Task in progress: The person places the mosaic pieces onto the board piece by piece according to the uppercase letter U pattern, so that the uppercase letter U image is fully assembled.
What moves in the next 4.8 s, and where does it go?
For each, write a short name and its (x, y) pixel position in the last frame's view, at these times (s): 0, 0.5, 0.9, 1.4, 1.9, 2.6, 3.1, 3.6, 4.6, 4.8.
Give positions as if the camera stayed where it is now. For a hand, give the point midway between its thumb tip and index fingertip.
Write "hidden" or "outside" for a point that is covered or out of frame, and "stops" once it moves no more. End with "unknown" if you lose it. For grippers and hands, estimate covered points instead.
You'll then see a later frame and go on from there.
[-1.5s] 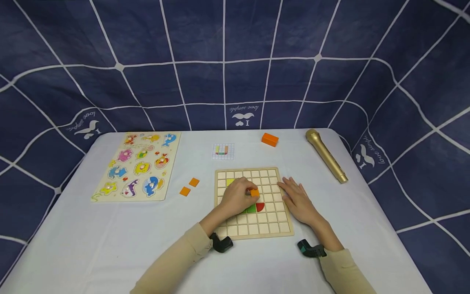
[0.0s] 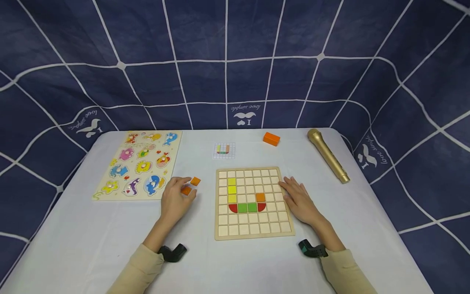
orange square mosaic tile: (187, 190) (187, 190) (186, 191) (186, 190) (189, 190) (233, 180) (256, 185) (259, 187) stops
left hand: (191, 187) (181, 192) (182, 193) (181, 194) (184, 193) (230, 183) (255, 187) (257, 189) (221, 170) (198, 171)

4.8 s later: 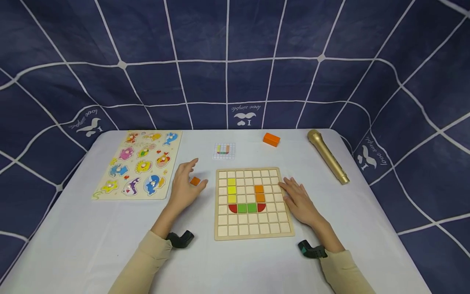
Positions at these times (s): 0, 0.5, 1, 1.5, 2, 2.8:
left hand: (199, 171) (189, 179) (189, 182) stops

